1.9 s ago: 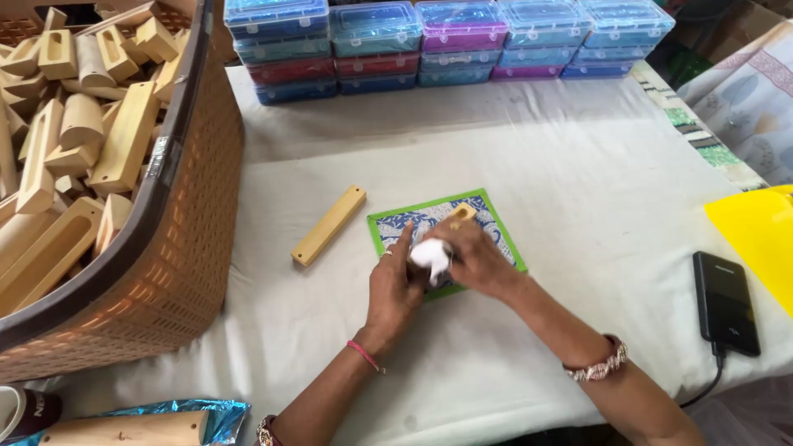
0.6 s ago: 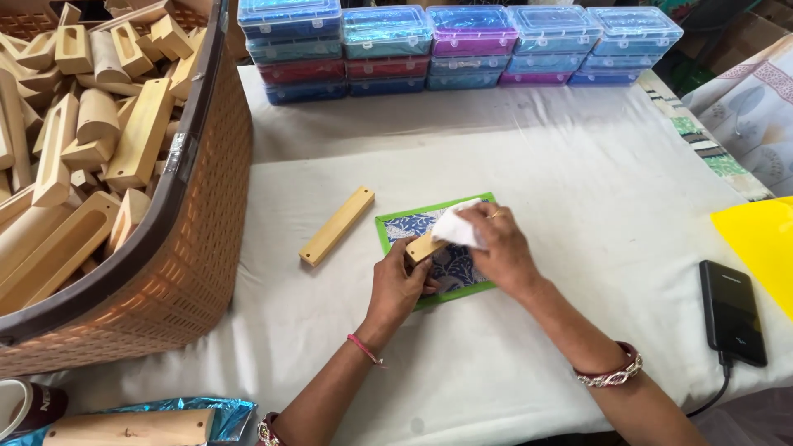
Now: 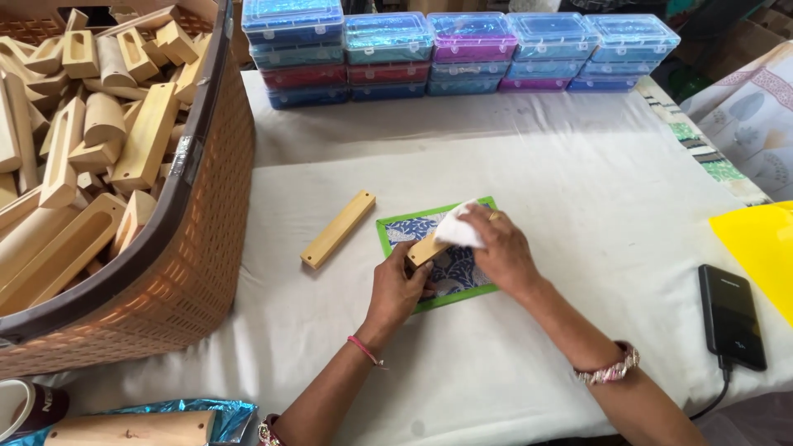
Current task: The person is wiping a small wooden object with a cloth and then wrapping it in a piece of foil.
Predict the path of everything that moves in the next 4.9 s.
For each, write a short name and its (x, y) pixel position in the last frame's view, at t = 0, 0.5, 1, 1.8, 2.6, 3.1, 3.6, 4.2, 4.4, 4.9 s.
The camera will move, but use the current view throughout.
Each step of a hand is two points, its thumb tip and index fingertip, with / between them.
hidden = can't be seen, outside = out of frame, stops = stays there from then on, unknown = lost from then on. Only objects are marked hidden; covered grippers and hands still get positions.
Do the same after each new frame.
slotted wooden block: (439, 237) (440, 234) (450, 230) (446, 233) (441, 231) (437, 236) (437, 241) (431, 248) (434, 246) (434, 254)
white cloth: (460, 227) (481, 213) (428, 255) (441, 274) (470, 241) (468, 227) (467, 235) (451, 243) (469, 231) (454, 240)
left hand: (430, 264)/(422, 245) (416, 240)/(416, 235) (424, 263)/(427, 250) (431, 270)/(427, 232) (440, 264)/(426, 233) (423, 267)/(415, 219) (428, 255)/(414, 231) (430, 262)/(406, 222) (423, 259)/(399, 227) (424, 274)/(410, 208)
right hand: (476, 241)/(459, 216) (490, 225)/(481, 197) (449, 265)/(424, 247) (463, 276)/(436, 260) (491, 251)/(467, 225) (477, 236)/(463, 215) (468, 241)/(461, 222) (457, 252)/(445, 229) (483, 242)/(467, 216) (464, 253)/(451, 225)

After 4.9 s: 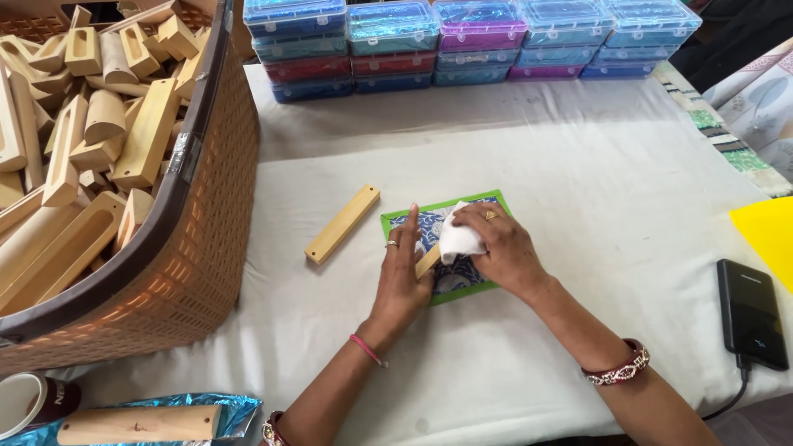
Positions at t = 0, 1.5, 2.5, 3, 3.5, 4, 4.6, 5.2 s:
slotted wooden block: (439, 250) (459, 237) (446, 228) (444, 235) (443, 239) (451, 236) (440, 234) (447, 241)
white cloth: (460, 235) (460, 270) (479, 239) (478, 225) (474, 237) (447, 276) (472, 238) (480, 228)
left hand: (429, 270)/(414, 203) (439, 274)/(434, 211) (424, 250)/(402, 204) (423, 257)/(415, 210) (427, 256)/(424, 227) (443, 269)/(429, 238) (425, 245)/(416, 227) (431, 269)/(422, 214)
right hand: (470, 249)/(457, 220) (456, 271)/(450, 253) (494, 251)/(477, 220) (489, 229)/(475, 205) (472, 252)/(467, 216) (437, 279)/(428, 239) (491, 250)/(468, 210) (497, 235)/(475, 202)

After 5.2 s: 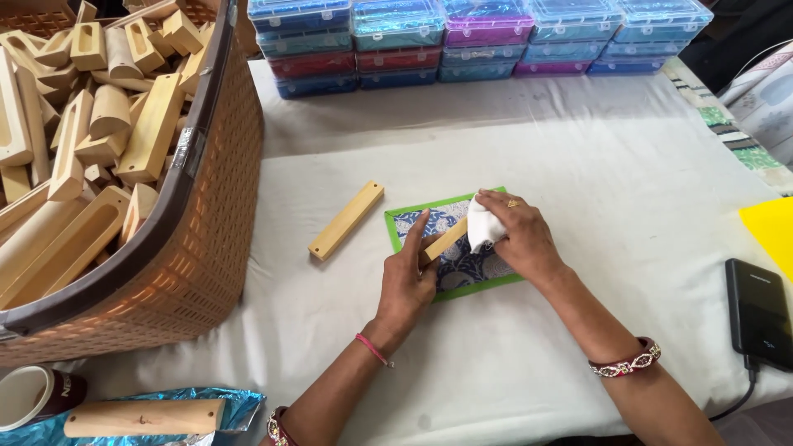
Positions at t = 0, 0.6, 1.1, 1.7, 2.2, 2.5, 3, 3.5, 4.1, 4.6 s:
slotted wooden block: (450, 237) (441, 225) (444, 222) (445, 227) (444, 235) (451, 234) (441, 235) (324, 170) (300, 183) (304, 190)
slotted wooden block: (346, 221) (346, 221) (346, 221) (346, 221) (346, 221) (346, 221) (346, 221) (346, 221) (346, 221) (449, 250)
white cloth: (483, 224) (486, 221) (426, 290) (454, 248) (487, 227) (472, 249) (487, 224) (499, 209) (500, 210) (499, 216)
left hand: (433, 265)/(424, 209) (420, 241)/(414, 218) (395, 226)/(419, 229) (426, 260)/(420, 208) (431, 260)/(416, 203) (430, 268)/(438, 199) (436, 263)/(414, 199) (318, 196)/(310, 178) (348, 228)/(328, 220) (435, 272)/(416, 232)
right hand: (500, 231)/(478, 198) (498, 229)/(482, 194) (433, 284)/(408, 254) (463, 257)/(442, 221) (502, 231)/(484, 210) (478, 248)/(466, 229) (490, 231)/(478, 208) (511, 213)/(495, 190) (514, 218)/(498, 189) (505, 223)/(496, 195)

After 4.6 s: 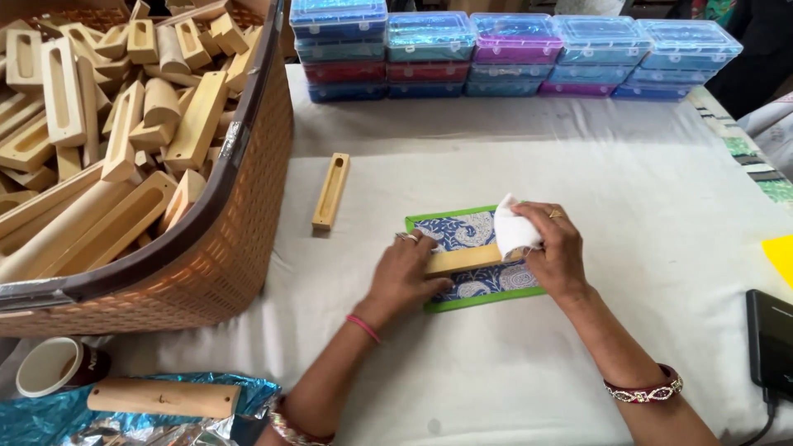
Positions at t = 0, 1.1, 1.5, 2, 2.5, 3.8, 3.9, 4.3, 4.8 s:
slotted wooden block: (465, 259) (473, 240) (467, 242) (458, 246) (459, 237) (464, 237) stops
white cloth: (515, 229) (468, 257) (502, 233) (487, 238) (475, 247) (467, 274) (460, 282) (484, 255) (480, 258)
left hand: (449, 280)/(433, 241) (444, 275)/(431, 257) (445, 274)/(431, 257) (456, 270)/(444, 249) (441, 261)/(443, 242) (441, 276)/(449, 236) (447, 285)/(448, 236) (441, 280)/(455, 234) (440, 280)/(454, 232)
right hand: (521, 236)/(513, 208) (470, 272)/(460, 242) (509, 246)/(496, 222) (503, 251)/(480, 219) (480, 264)/(462, 233) (475, 277)/(462, 255) (474, 282)/(457, 262) (485, 256)/(481, 236) (497, 259)/(476, 239)

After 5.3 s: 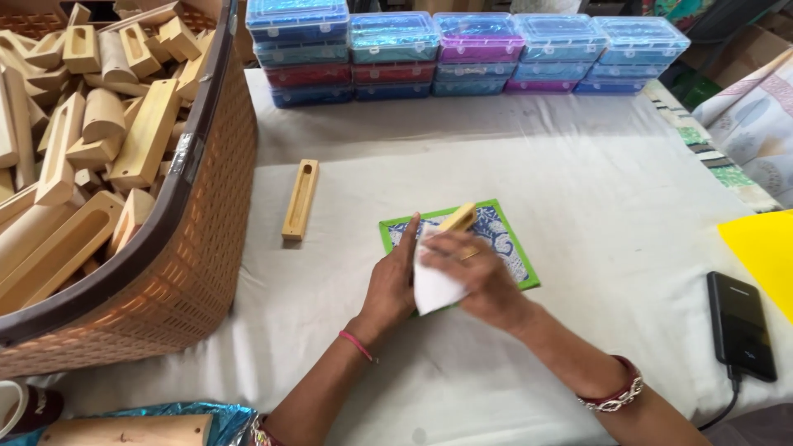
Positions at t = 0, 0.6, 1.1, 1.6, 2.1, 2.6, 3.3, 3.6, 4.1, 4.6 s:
slotted wooden block: (446, 230) (450, 237) (443, 239) (446, 236) (438, 241) (444, 246) (451, 239) (466, 255) (463, 259) (447, 249)
white cloth: (435, 276) (440, 273) (480, 227) (441, 264) (465, 234) (474, 222) (463, 241) (507, 208) (520, 203) (473, 224)
left hand: (429, 278)/(413, 217) (426, 284)/(419, 220) (426, 244)/(426, 264) (415, 238)/(427, 283) (416, 240)/(423, 284) (424, 252)/(439, 272) (427, 247)/(437, 281) (438, 257)/(448, 286) (448, 262)/(457, 271) (435, 250)/(450, 268)
right hand: (447, 276)/(427, 247) (451, 265)/(432, 238) (492, 238)/(476, 202) (447, 272)/(428, 237) (481, 248)/(459, 213) (481, 237)/(469, 204) (469, 247)/(453, 226) (506, 223)/(495, 190) (515, 208)/(502, 201) (481, 236)/(471, 200)

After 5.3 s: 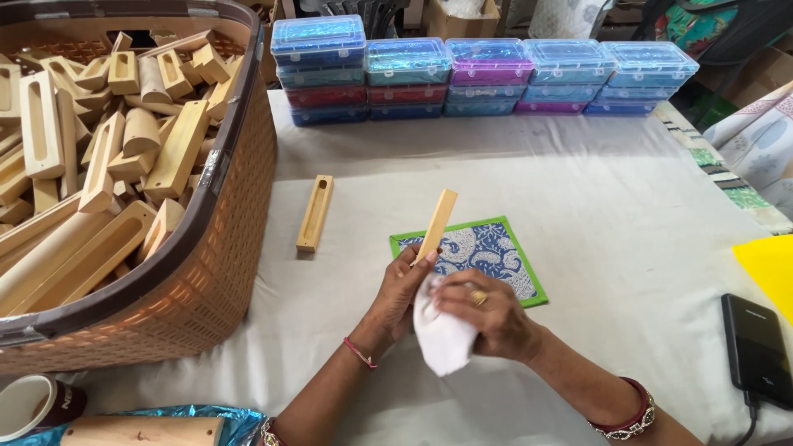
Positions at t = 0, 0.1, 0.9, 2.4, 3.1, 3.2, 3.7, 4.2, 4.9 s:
slotted wooden block: (431, 238) (436, 246) (444, 266) (439, 255) (436, 252) (428, 251) (413, 259) (435, 265) (442, 277)
white cloth: (444, 330) (483, 272) (479, 247) (465, 270) (438, 319) (444, 302) (434, 316) (446, 304) (477, 255)
left hand: (430, 251)/(436, 253) (436, 252)/(444, 260) (433, 255)/(448, 282) (424, 252)/(439, 266) (430, 252)/(440, 256) (429, 254)/(431, 250) (401, 245)/(419, 262) (428, 256)/(445, 264) (453, 276)/(447, 267)
right hand: (437, 330)/(436, 303) (477, 280)/(481, 253) (494, 259)/(477, 224) (467, 282)/(450, 255) (444, 314)/(429, 299) (453, 308)/(435, 292) (433, 336)/(413, 328) (442, 315)/(428, 292) (488, 259)/(474, 236)

